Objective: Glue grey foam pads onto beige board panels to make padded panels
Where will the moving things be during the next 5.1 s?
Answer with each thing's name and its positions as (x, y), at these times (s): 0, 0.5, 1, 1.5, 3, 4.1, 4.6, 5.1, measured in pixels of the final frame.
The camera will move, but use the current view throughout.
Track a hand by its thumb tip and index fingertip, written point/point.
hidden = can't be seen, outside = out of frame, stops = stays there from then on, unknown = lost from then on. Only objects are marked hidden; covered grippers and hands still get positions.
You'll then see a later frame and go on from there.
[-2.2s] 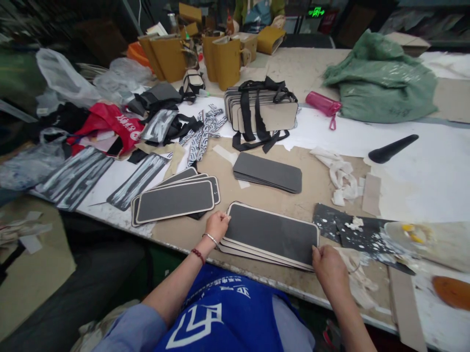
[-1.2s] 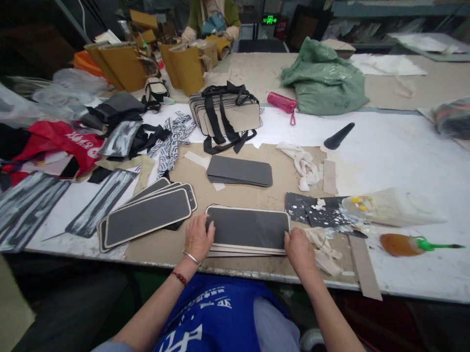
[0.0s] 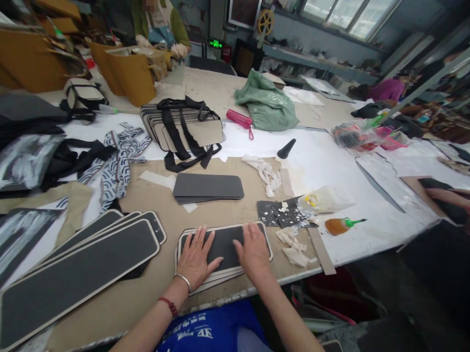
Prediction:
beige board panel with grey foam pad: (226, 246) (226, 246) (226, 246) (226, 249) (227, 254) (226, 253) (223, 253) (193, 259)
left hand: (218, 257)/(213, 232) (218, 258)/(213, 233) (217, 259)/(213, 232) (183, 252)/(179, 239) (183, 262)/(182, 257) (194, 259)/(198, 258) (195, 263)/(197, 260) (163, 263)/(168, 255)
right hand: (238, 240)/(243, 227) (229, 247)/(233, 224) (243, 239)/(248, 218) (259, 230)/(261, 221) (256, 230)/(257, 219) (246, 283)/(239, 282) (218, 276)/(219, 259) (226, 273)/(222, 256)

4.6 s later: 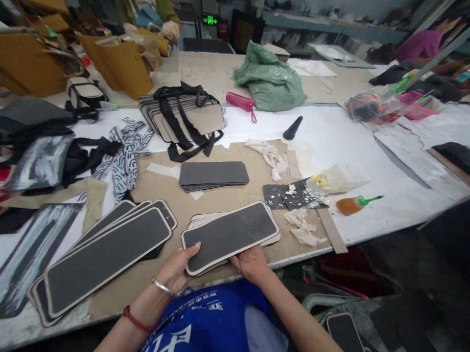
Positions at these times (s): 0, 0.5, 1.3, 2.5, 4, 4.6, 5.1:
beige board panel with grey foam pad: (231, 236) (202, 242) (213, 242) (230, 232) (230, 232) (225, 232) (226, 232)
left hand: (204, 245)/(206, 243) (172, 244)/(177, 238) (180, 243)/(180, 241) (201, 230)/(201, 232) (200, 232)/(201, 231) (195, 233)/(195, 229) (194, 234)/(195, 231)
right hand: (228, 257)/(227, 241) (235, 254)/(230, 239) (252, 228)/(258, 237) (264, 217)/(267, 223) (265, 219)/(267, 223) (262, 214)/(268, 207) (242, 233)/(246, 216)

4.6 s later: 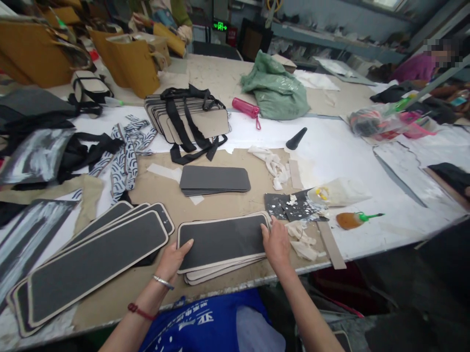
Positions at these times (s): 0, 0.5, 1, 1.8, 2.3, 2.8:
right hand: (263, 225)/(269, 218) (242, 243)/(246, 226) (267, 230)/(270, 239) (266, 236)/(268, 240) stops

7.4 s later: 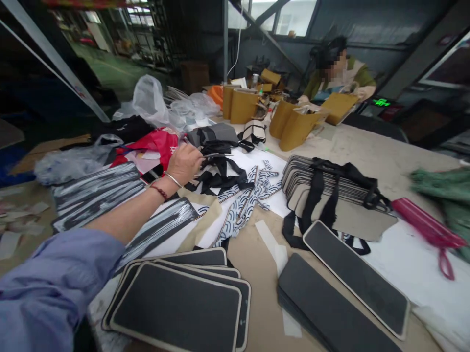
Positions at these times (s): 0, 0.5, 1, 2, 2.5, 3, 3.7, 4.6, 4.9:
grey foam pad with glued back: (206, 156) hidden outside outside outside outside outside outside outside

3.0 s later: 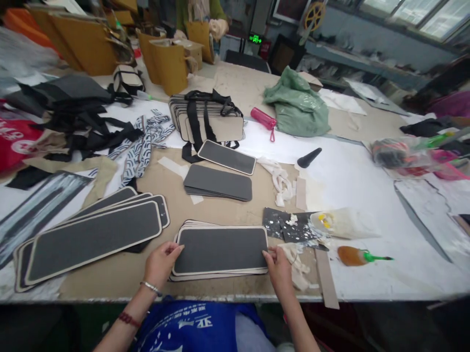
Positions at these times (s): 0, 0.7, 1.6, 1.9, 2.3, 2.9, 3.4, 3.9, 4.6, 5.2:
left hand: (183, 246)/(178, 254) (183, 246)/(178, 254) (180, 246)/(174, 253) (179, 246)/(174, 253) (180, 246)/(175, 253) (179, 246)/(175, 253) (179, 245)/(175, 252) (185, 249)/(188, 235) (179, 273)/(185, 255) (179, 241)/(177, 226)

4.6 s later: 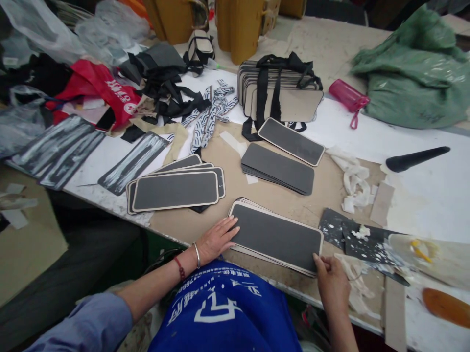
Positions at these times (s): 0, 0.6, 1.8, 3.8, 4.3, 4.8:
grey foam pad with glued back: (275, 238) (272, 235) (271, 236) hidden hidden (267, 230)
left hand: (233, 243)/(240, 230) (235, 215)/(235, 201) (238, 211)/(236, 203) unknown

